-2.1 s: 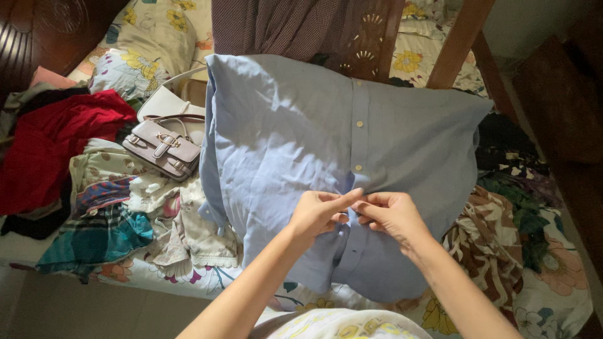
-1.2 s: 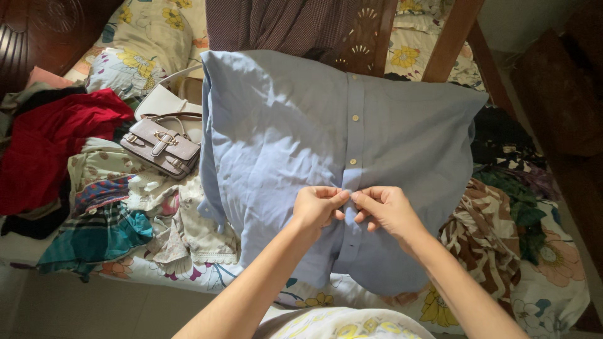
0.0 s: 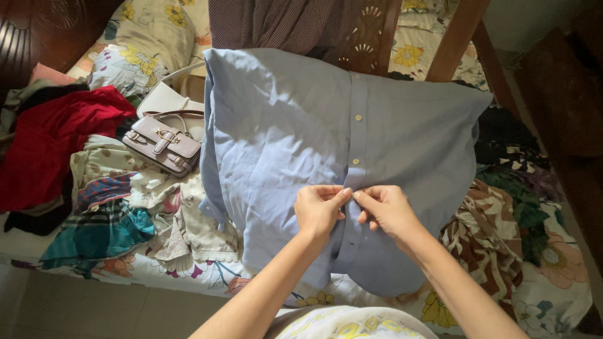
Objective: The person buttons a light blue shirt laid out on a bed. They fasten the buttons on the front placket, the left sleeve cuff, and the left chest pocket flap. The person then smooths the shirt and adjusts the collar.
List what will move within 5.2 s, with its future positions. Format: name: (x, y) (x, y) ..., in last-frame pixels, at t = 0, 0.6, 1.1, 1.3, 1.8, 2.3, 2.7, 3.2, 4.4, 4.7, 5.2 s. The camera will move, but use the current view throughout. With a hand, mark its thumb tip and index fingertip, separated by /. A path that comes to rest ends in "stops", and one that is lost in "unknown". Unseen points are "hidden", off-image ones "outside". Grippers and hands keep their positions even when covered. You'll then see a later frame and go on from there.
light blue button-up shirt: (341, 161) (342, 160) (341, 160) (341, 159) (341, 157) (342, 157) (345, 156) (351, 157) (349, 139) (345, 136) (344, 138)
left hand: (348, 190)/(343, 189) (349, 190)/(345, 187) (351, 190)/(344, 187) (346, 191)/(339, 186) (331, 215)/(332, 201) (345, 232)/(336, 228) (254, 182)/(232, 187) (226, 152)/(233, 155) (345, 186)/(350, 170) (346, 174)/(340, 169) (344, 178)/(343, 168)
right hand: (356, 193)/(353, 205) (356, 192)/(354, 197) (359, 192)/(356, 197) (355, 193)/(354, 197) (349, 221)/(366, 214) (348, 240)/(368, 220) (445, 195)/(471, 208) (482, 170)/(476, 179) (350, 187)/(373, 165) (350, 177)/(367, 167) (358, 177)/(365, 169)

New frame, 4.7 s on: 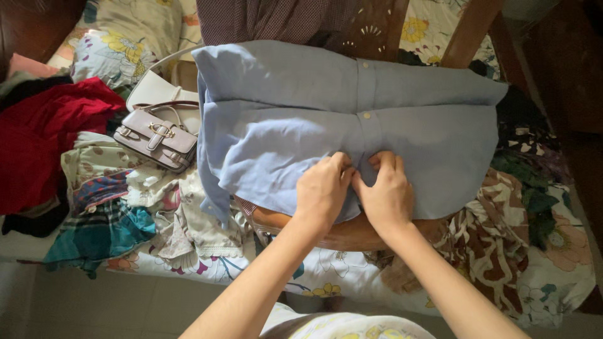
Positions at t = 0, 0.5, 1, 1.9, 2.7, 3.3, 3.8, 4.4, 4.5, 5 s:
right hand: (356, 172)/(376, 161) (365, 172)/(372, 163) (370, 168)/(376, 167) (368, 168)/(376, 164) (365, 170)/(376, 166) (369, 167)/(377, 166) (370, 167)/(377, 166) (360, 174)/(375, 164) (369, 172)/(376, 165) (383, 168)/(385, 163)

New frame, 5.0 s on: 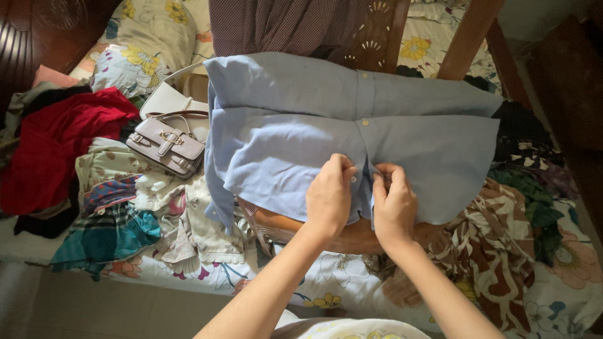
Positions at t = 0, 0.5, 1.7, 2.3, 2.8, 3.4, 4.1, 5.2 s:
light blue button-up shirt: (351, 132) (351, 132) (352, 135) (364, 131) (371, 128) (372, 130) (367, 133) (359, 138)
left hand: (351, 169)/(346, 168) (356, 174)/(355, 169) (353, 179)/(355, 170) (359, 177)/(364, 168) (366, 169)/(363, 164) (371, 169)/(357, 169) (364, 169)/(343, 167) (370, 164)/(363, 159)
right hand: (378, 173)/(380, 169) (368, 174)/(374, 172) (363, 177)/(366, 177) (373, 170)/(376, 171) (370, 172)/(374, 170) (373, 181)/(378, 179) (372, 184)/(377, 180) (362, 189)/(377, 177)

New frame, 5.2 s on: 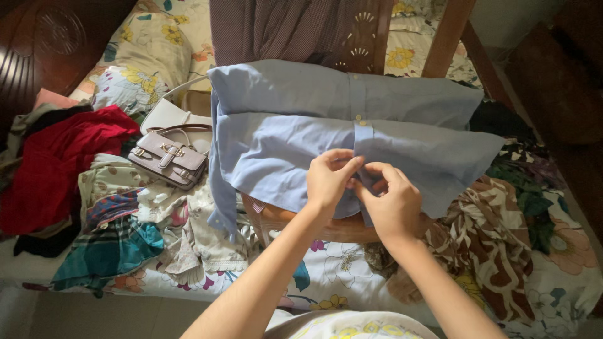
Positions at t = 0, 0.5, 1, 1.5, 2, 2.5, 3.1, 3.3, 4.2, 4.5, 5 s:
light blue button-up shirt: (349, 135) (345, 134) (341, 132) (338, 134) (337, 136) (334, 139) (337, 141) (339, 141) stops
left hand: (360, 159)/(354, 155) (357, 170)/(358, 165) (351, 167)/(354, 163) (349, 167)/(350, 165) (342, 173)/(344, 169) (335, 184)/(348, 173) (341, 183)/(349, 174) (344, 180)/(352, 172) (347, 171)/(352, 172) (345, 167)/(349, 169) (351, 159)/(354, 174)
right hand: (354, 181)/(368, 169) (365, 167)/(372, 169) (364, 169)/(367, 170) (356, 171)/(360, 169) (354, 177)/(362, 178) (355, 180)/(364, 181) (349, 178)/(359, 177) (352, 177)/(361, 176) (355, 177)/(362, 173) (355, 173)/(361, 172) (354, 167)/(359, 173)

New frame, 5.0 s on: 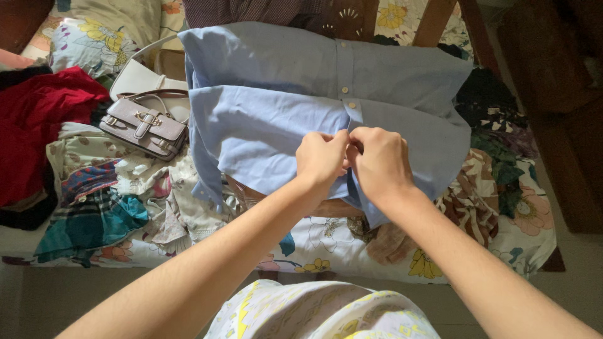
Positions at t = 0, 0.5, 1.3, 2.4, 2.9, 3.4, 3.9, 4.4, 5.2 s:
light blue button-up shirt: (332, 107) (333, 109) (329, 110) (338, 134) (334, 153) (333, 174) (331, 166) (327, 176) (324, 179)
left hand: (343, 133)/(345, 149) (347, 127)/(344, 141) (341, 137)/(328, 135) (196, 191)/(199, 189) (206, 167)/(204, 156) (232, 291)/(236, 277) (245, 181)/(240, 195) (236, 232)/(224, 246) (183, 190)/(210, 192)
right hand: (346, 143)/(351, 149) (352, 131)/(348, 137) (355, 139)/(354, 142) (458, 223)/(451, 212) (397, 264)/(394, 262) (437, 274)/(417, 269) (440, 174)/(447, 175) (426, 242)/(426, 244) (405, 175)/(420, 153)

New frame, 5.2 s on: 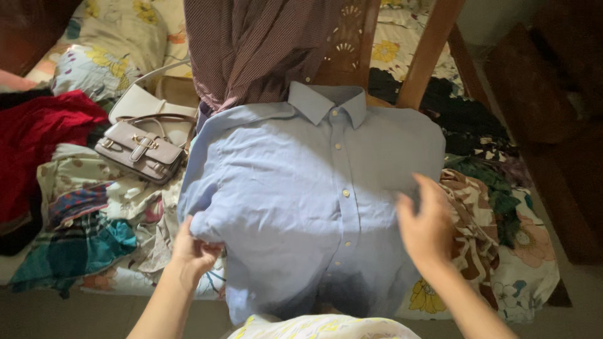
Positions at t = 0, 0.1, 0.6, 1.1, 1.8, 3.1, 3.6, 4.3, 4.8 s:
light blue button-up shirt: (326, 203) (328, 204) (323, 205) (322, 203) (324, 204) (335, 205) stops
left hand: (188, 212)/(214, 215) (195, 210)/(222, 216) (150, 208)/(172, 194) (72, 251)/(108, 233) (236, 175)/(212, 150) (359, 216)/(354, 176) (356, 190)/(351, 167) (314, 202)/(309, 183) (328, 209)/(328, 170)
right hand: (404, 198)/(417, 177) (358, 181)/(370, 158) (309, 194)/(313, 159) (309, 191)/(313, 157) (310, 192)/(315, 156) (332, 158)/(332, 142) (400, 182)/(418, 173) (396, 178)/(408, 165) (360, 219)/(355, 210)

